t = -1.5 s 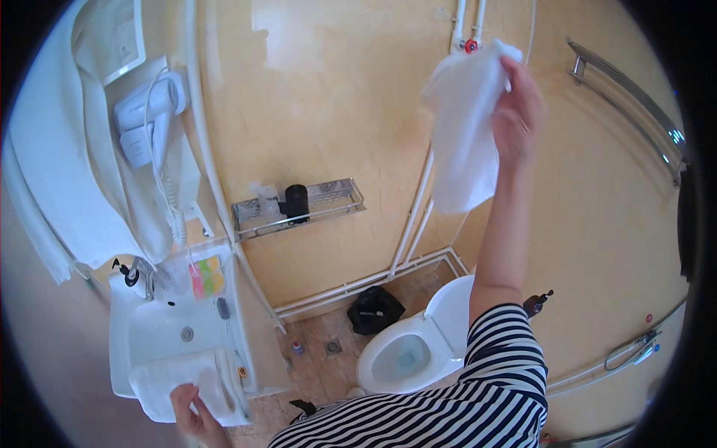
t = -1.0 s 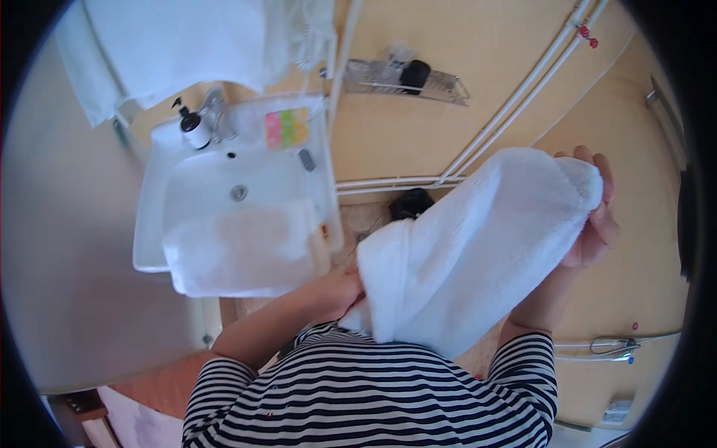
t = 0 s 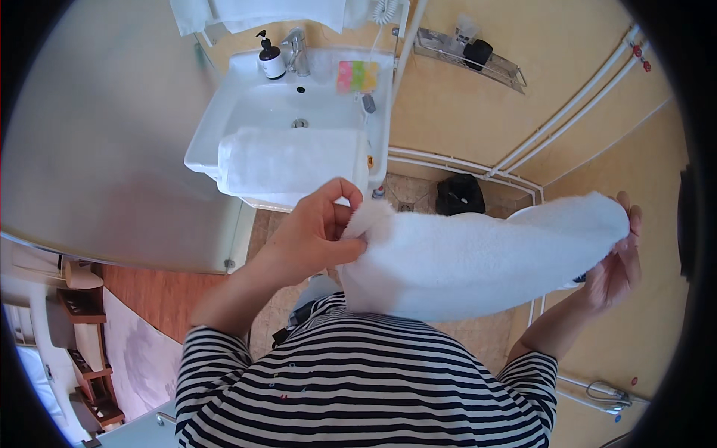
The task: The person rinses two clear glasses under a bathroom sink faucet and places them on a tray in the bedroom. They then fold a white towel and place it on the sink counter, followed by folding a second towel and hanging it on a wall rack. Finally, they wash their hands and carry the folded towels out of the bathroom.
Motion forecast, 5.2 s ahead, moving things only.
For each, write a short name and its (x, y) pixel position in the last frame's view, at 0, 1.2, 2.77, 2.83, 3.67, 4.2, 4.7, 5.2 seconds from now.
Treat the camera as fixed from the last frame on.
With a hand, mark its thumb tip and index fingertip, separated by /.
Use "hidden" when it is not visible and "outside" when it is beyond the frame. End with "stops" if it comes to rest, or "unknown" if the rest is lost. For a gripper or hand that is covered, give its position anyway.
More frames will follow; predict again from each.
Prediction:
white hand towel: (476, 263) (268, 168) (289, 156) (287, 154) (305, 152) stops
pump bottle with white label: (271, 59) (271, 59) (273, 59) (275, 61) (381, 44) (523, 55) (494, 54) (500, 52)
left hand: (363, 240)/(361, 214) (193, 186)/(189, 174) (275, 54)/(261, 53) (278, 51)/(266, 50) (372, 8)/(362, 9) (535, 38)/(517, 26) (505, 39)/(489, 31) (524, 98)/(522, 89)
right hand: (621, 247)/(633, 227) (376, 208)/(369, 196) (327, 157)/(327, 137) (331, 158)/(331, 139) (470, 224)/(472, 208) (530, 249)/(536, 239) (567, 265)/(571, 259) (586, 279)/(589, 287)

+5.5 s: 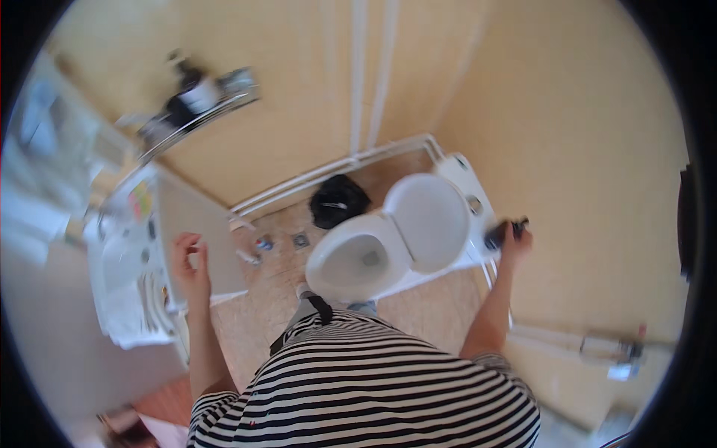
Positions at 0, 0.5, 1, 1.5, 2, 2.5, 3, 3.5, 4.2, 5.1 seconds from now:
dark brown pump bottle: (502, 235) (326, 105) (212, 81) (227, 77) (209, 83) stops
clear glass mug: hidden hidden (112, 218) (112, 218) (112, 218) (113, 218) (100, 265) (116, 252) (122, 251) (132, 249)
left hand: (202, 245)/(199, 238) (155, 294)/(149, 289) (121, 293)/(117, 288) (122, 285)/(115, 277) (120, 228)/(122, 231) (120, 219)/(123, 221) (103, 275)/(106, 281) (121, 254)/(124, 259) (122, 256)/(124, 259) (121, 242)/(130, 246)
right hand: (509, 223)/(517, 227) (355, 74)/(373, 71) (227, 57)/(240, 50) (247, 46)/(257, 43) (250, 175)/(251, 176) (236, 204)/(233, 200) (131, 237)/(133, 242) (89, 213)/(91, 215) (125, 253)/(131, 236) (132, 232)/(136, 242)

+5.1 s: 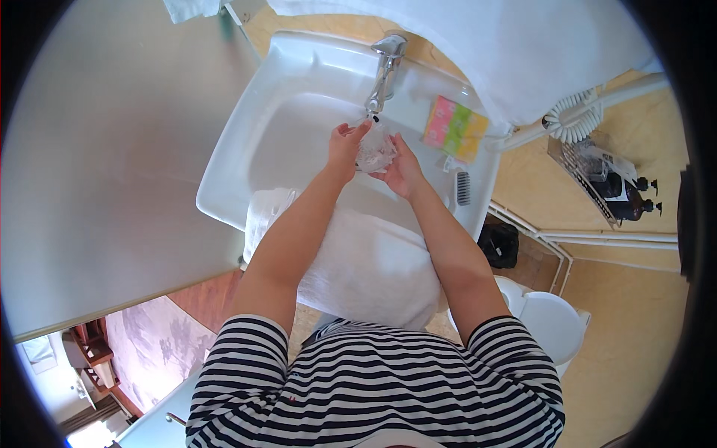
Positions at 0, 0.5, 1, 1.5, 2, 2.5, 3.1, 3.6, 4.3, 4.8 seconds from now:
clear glass mug: (375, 148) (373, 141) (378, 134) (369, 159) (376, 137) (369, 132) (372, 143) (390, 150) (370, 129) (363, 145)
left hand: (364, 120)/(348, 124) (376, 134)/(357, 117) (363, 148)/(354, 122) (343, 122)/(366, 130) (356, 120)/(367, 115) (366, 152)/(356, 112) (376, 148)/(372, 126) (374, 145)/(372, 145) (384, 148)/(359, 107) (379, 142)/(364, 116)
right hand: (399, 131)/(375, 138) (397, 125)/(388, 136) (392, 134)/(397, 143) (383, 140)/(389, 151) (399, 137)/(401, 141) (385, 148)/(369, 137) (395, 140)/(391, 118) (398, 128)/(396, 127) (400, 106)/(407, 70) (405, 111)/(408, 86)

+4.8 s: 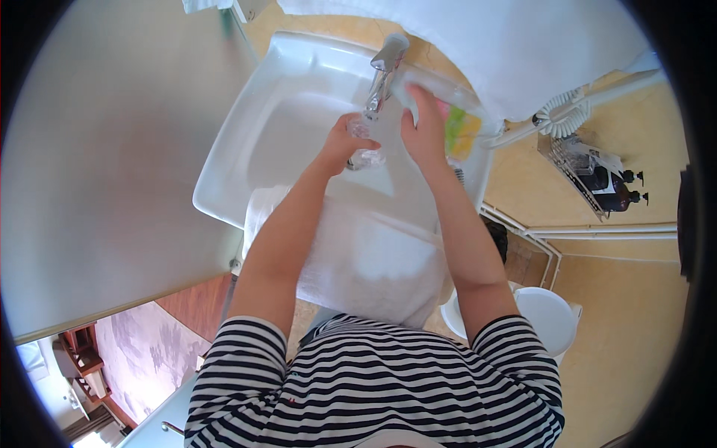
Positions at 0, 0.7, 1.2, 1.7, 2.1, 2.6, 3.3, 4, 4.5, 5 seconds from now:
stack of folded white towels: (347, 264) (347, 264) (347, 264) (347, 264) (347, 264) (347, 264) (349, 266) (266, 364) (185, 393) (146, 374)
clear glass mug: (363, 143) (400, 169) (545, 202) (577, 140) (558, 134) (565, 146) (565, 146) hidden hidden hidden
left hand: (378, 140)/(362, 117) (389, 144)/(411, 160) (480, 211)/(486, 151) (400, 210)/(405, 210) (411, 219)/(417, 220) (253, 212)/(247, 191) (275, 256)/(277, 244) (243, 399)/(232, 380) (195, 418)/(193, 412) (156, 395)/(158, 394)
right hand: (404, 111)/(407, 87) (420, 135)/(423, 159) (556, 230)/(550, 231) (568, 145)/(565, 150) (553, 140)/(554, 145) (499, 259)/(506, 235) (416, 303)/(424, 272) (324, 362)/(314, 310) (180, 373)/(166, 346) (136, 352)/(130, 333)

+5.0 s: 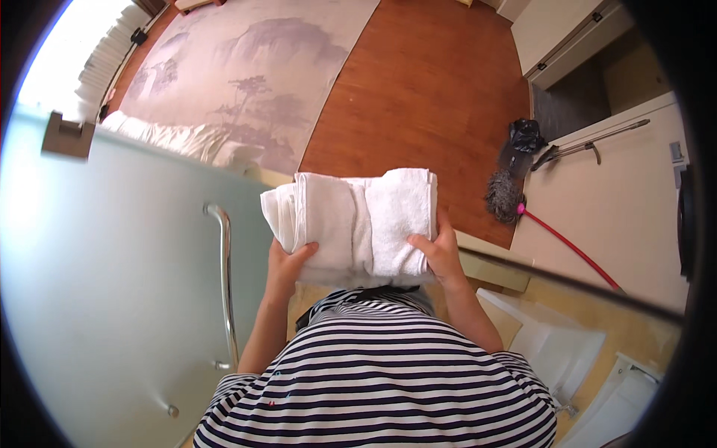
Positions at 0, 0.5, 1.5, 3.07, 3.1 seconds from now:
stack of folded white towels: (353, 226) (402, 84) outside outside outside
left hand: (315, 244)/(301, 225) (353, 88)/(342, 80) outside outside outside
right hand: (413, 236)/(423, 202) (465, 114)/(480, 100) outside outside outside

